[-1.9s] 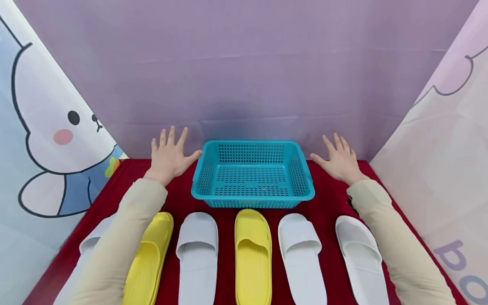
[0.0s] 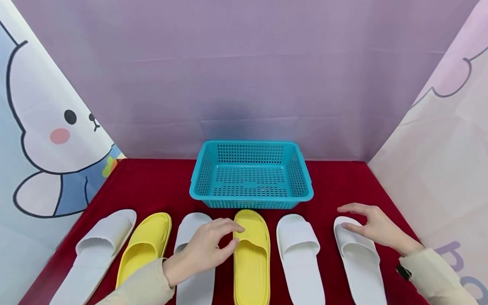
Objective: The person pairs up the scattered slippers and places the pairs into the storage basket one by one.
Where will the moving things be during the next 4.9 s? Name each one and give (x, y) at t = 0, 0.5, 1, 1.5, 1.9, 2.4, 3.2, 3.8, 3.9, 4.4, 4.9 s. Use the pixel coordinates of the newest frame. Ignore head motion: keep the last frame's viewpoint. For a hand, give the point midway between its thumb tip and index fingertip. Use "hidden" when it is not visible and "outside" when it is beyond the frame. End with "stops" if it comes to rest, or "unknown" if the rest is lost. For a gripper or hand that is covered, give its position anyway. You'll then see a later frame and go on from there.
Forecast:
white slipper: (301, 261) (301, 261) (301, 261) (301, 261) (301, 261) (301, 262) (301, 260) (309, 257) stops
white slipper: (361, 263) (361, 263) (361, 263) (361, 263) (361, 263) (362, 264) (363, 264) (369, 254) (370, 252) (368, 243) (359, 229)
left hand: (240, 237) (248, 241) (282, 238) (302, 239) (298, 247) (300, 248) (298, 249) (301, 242) (302, 242) (300, 244) (295, 244)
right hand: (339, 219) (347, 233) (347, 234) (348, 235) (347, 235) (348, 235) (353, 233) (363, 222) (365, 221) (364, 211) (361, 199)

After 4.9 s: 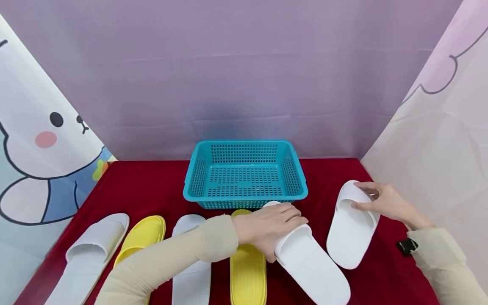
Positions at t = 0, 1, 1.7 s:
white slipper: (307, 257) (260, 196) (222, 169)
white slipper: (353, 225) (334, 184) (325, 168)
left hand: (291, 243) (245, 194) (211, 170)
right hand: (354, 195) (354, 164) (348, 149)

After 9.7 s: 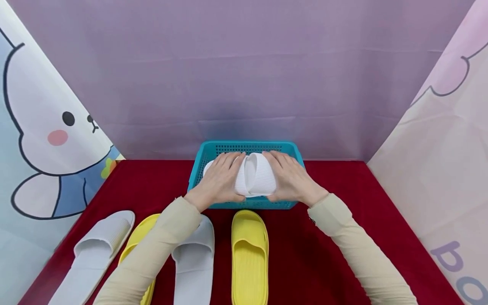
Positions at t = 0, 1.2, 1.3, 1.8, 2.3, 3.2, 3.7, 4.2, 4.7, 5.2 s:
white slipper: (240, 179) (242, 160) (242, 160) (244, 171) (241, 168) (246, 175) stops
white slipper: (258, 175) (259, 158) (258, 158) (258, 167) (256, 163) (261, 173) stops
left hand: (244, 176) (220, 206) (218, 210) (214, 219) (216, 219) (219, 220) (217, 221) (215, 222) (215, 219) (208, 227)
right hand: (263, 175) (262, 158) (261, 159) (260, 165) (259, 163) (263, 158) (265, 151) (269, 154) (269, 161) (262, 191)

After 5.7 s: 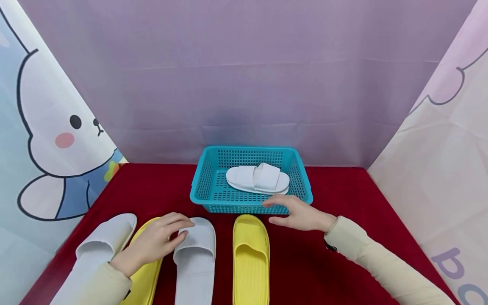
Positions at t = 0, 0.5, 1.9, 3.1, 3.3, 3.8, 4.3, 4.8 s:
yellow slipper: (143, 270) (143, 270) (137, 256) (139, 251) (140, 252) (139, 256) (157, 257) (174, 247)
yellow slipper: (251, 263) (251, 263) (251, 261) (250, 261) (252, 261) (258, 260) (265, 260) (267, 260)
left hand: (189, 232) (150, 232) (149, 252) (147, 253) (146, 254) (146, 252) (164, 251) (181, 237)
right hand: (264, 214) (258, 230) (243, 238) (244, 236) (246, 236) (254, 231) (259, 229) (260, 229)

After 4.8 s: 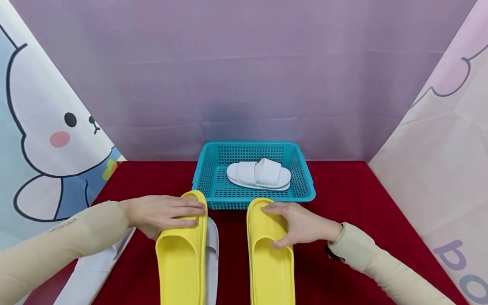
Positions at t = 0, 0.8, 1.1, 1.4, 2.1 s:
yellow slipper: (183, 253) (216, 207) (219, 187) (214, 164) (209, 161)
yellow slipper: (271, 258) (280, 218) (283, 205) (286, 193) (287, 177)
left hand: (184, 237) (201, 194) (199, 179) (196, 167) (194, 165)
right hand: (265, 227) (282, 185) (289, 175) (295, 167) (305, 155)

